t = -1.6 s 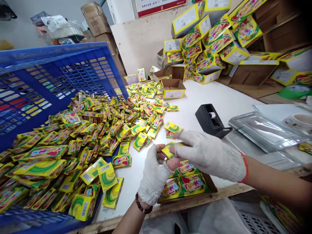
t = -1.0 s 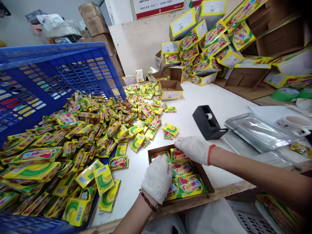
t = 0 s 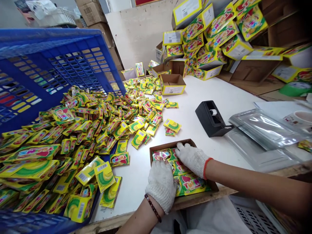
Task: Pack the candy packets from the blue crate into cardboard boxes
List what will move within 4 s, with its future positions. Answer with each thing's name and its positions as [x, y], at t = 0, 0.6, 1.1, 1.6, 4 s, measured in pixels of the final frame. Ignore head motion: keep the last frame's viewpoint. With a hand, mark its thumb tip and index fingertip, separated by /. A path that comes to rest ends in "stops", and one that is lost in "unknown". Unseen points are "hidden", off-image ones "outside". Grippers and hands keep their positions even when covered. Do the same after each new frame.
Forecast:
yellow candy packet: [119, 159] [119, 159] [119, 159] [128, 161] hidden
yellow candy packet: [105, 176] [105, 176] [105, 176] hidden [120, 173]
left hand: [176, 179]/[168, 165] [140, 145]/[137, 137] [150, 163]/[146, 149] [123, 169]/[122, 163] [113, 177]/[122, 168]
right hand: [183, 153]/[178, 151] [187, 168]/[175, 158] [184, 154]/[178, 153] [187, 163]/[178, 155] [187, 156]/[180, 154]

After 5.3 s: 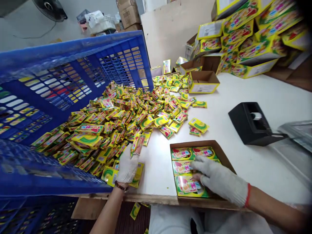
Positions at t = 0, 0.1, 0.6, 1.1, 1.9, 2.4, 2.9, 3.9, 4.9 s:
yellow candy packet: [137, 144] [153, 146] [189, 164] [184, 167] [184, 167] hidden hidden hidden hidden
yellow candy packet: [138, 175] [138, 175] [138, 172] [170, 154] [180, 152] [180, 149] [180, 149] hidden hidden
yellow candy packet: [146, 138] [146, 138] [146, 138] [146, 138] [146, 138] [147, 137] [181, 192] [197, 185] [182, 174]
left hand: [139, 149]/[139, 146] [153, 151]/[154, 146] [139, 177]/[134, 170] [167, 164]/[157, 145] [166, 159]/[166, 153] [148, 145]/[147, 141] [168, 174]/[174, 162] [200, 195]/[195, 194] [171, 182]/[168, 156]
right hand: [196, 172]/[192, 173] [190, 163]/[186, 162] [192, 160]/[187, 158] [184, 150]/[177, 152] [190, 152]/[186, 153] [186, 157]/[183, 157] [192, 151]/[194, 151] [195, 152]/[202, 150] [191, 147]/[187, 153]

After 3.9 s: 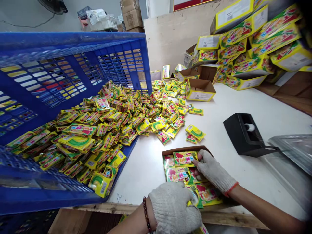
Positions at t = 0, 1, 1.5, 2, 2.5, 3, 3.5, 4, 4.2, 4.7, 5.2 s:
yellow candy packet: [194, 198] [181, 189] [183, 196] [183, 201] stops
yellow candy packet: [100, 185] [100, 185] [100, 185] [107, 183] [115, 182] [179, 171] [176, 176] [179, 176] stops
yellow candy packet: [110, 172] [110, 172] [110, 172] [110, 172] [110, 172] [110, 172] [132, 171] [182, 156] [178, 158] [173, 159] [173, 159]
left hand: [198, 211]/[192, 209] [169, 197]/[166, 166] [141, 182]/[137, 169] [110, 184]/[112, 172] [110, 181]/[113, 180] [166, 187]/[161, 171] [129, 178]/[127, 165] [176, 161]/[178, 152] [174, 163]/[173, 161] unknown
right hand: [191, 161]/[199, 159] [189, 157]/[184, 162] unknown

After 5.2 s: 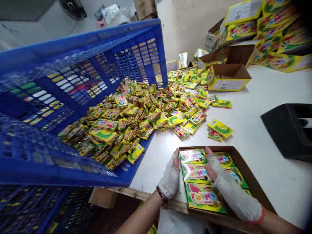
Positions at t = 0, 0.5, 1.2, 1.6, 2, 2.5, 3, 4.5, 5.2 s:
yellow candy packet: [136, 153] [139, 152] [194, 195] [197, 196] [199, 195] [199, 195] [199, 195] hidden hidden
yellow candy packet: hidden hidden [134, 149] [140, 147] [143, 149] [200, 170] [199, 171] [199, 171] hidden
yellow candy packet: [220, 128] [220, 128] [220, 128] [220, 128] [220, 128] [220, 126] [198, 134] [196, 150] [196, 150]
yellow candy packet: [215, 136] [215, 136] [215, 136] [215, 136] [215, 136] [215, 136] [215, 136] [215, 136] [236, 146]
left hand: [176, 158]/[172, 146] [136, 159]/[136, 154] [157, 158]/[155, 150] [144, 153]/[141, 147] [143, 151]/[142, 148] [199, 165]/[202, 165] [216, 151]/[203, 128] [178, 153]/[172, 141] [204, 175]/[204, 158]
right hand: [203, 161]/[203, 149] [206, 158]/[204, 148] [200, 196]/[191, 186] [203, 213]/[189, 181] [226, 147]/[218, 136] [221, 133]/[224, 122] [208, 157]/[207, 128] [223, 141]/[214, 129] [237, 152]/[235, 139]

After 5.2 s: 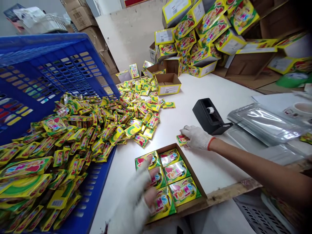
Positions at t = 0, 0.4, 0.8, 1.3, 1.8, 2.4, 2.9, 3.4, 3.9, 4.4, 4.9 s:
yellow candy packet: [183, 140] [185, 141] [178, 129] [181, 170] [182, 183] [182, 195] [186, 194] stops
yellow candy packet: [141, 140] [144, 141] [149, 132] [150, 166] [150, 170] [151, 175] [152, 180] stops
yellow candy packet: hidden hidden hidden [149, 134] [149, 134] [149, 134] [149, 132] [164, 131] [178, 172] [175, 174] [175, 178]
yellow candy packet: hidden hidden hidden hidden hidden hidden hidden [132, 131] [134, 130] [142, 135] [168, 149]
left hand: [153, 185]/[154, 166] [143, 142]/[148, 138] [147, 130]/[144, 125] [168, 188]/[159, 162] [181, 216]/[167, 175] [181, 217]/[169, 177] [151, 137]/[149, 138] [162, 138]/[165, 133] [135, 135]/[134, 130] [136, 132]/[138, 136] [162, 149]/[162, 145]
right hand: [185, 145]/[182, 134] [188, 143]/[187, 138] [179, 127]/[177, 127] [182, 166]/[167, 161] unknown

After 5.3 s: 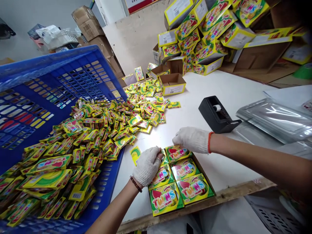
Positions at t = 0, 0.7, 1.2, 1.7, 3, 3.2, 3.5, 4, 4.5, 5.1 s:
yellow candy packet: [177, 153] [172, 156] [177, 154] hidden hidden hidden hidden hidden hidden hidden
yellow candy packet: [136, 155] [138, 153] [125, 153] [164, 154] [166, 145] [173, 149] [179, 152] [176, 155] [179, 153] [179, 153]
left hand: [161, 154]/[162, 154] [141, 158]/[138, 149] [130, 151]/[129, 151] [170, 156]/[168, 149] [165, 151]/[165, 145] [168, 150]/[166, 139] [171, 149]/[174, 145] [168, 152]/[167, 149] [173, 159]/[176, 151] [183, 171]/[179, 172]
right hand: [181, 146]/[179, 147] [180, 162]/[175, 154] [184, 171]/[179, 166] [172, 153]/[166, 149] [173, 145]/[165, 132] [179, 143]/[174, 142] [183, 144]/[182, 146] [185, 157]/[180, 152] [188, 165]/[178, 153] [187, 175]/[184, 163]

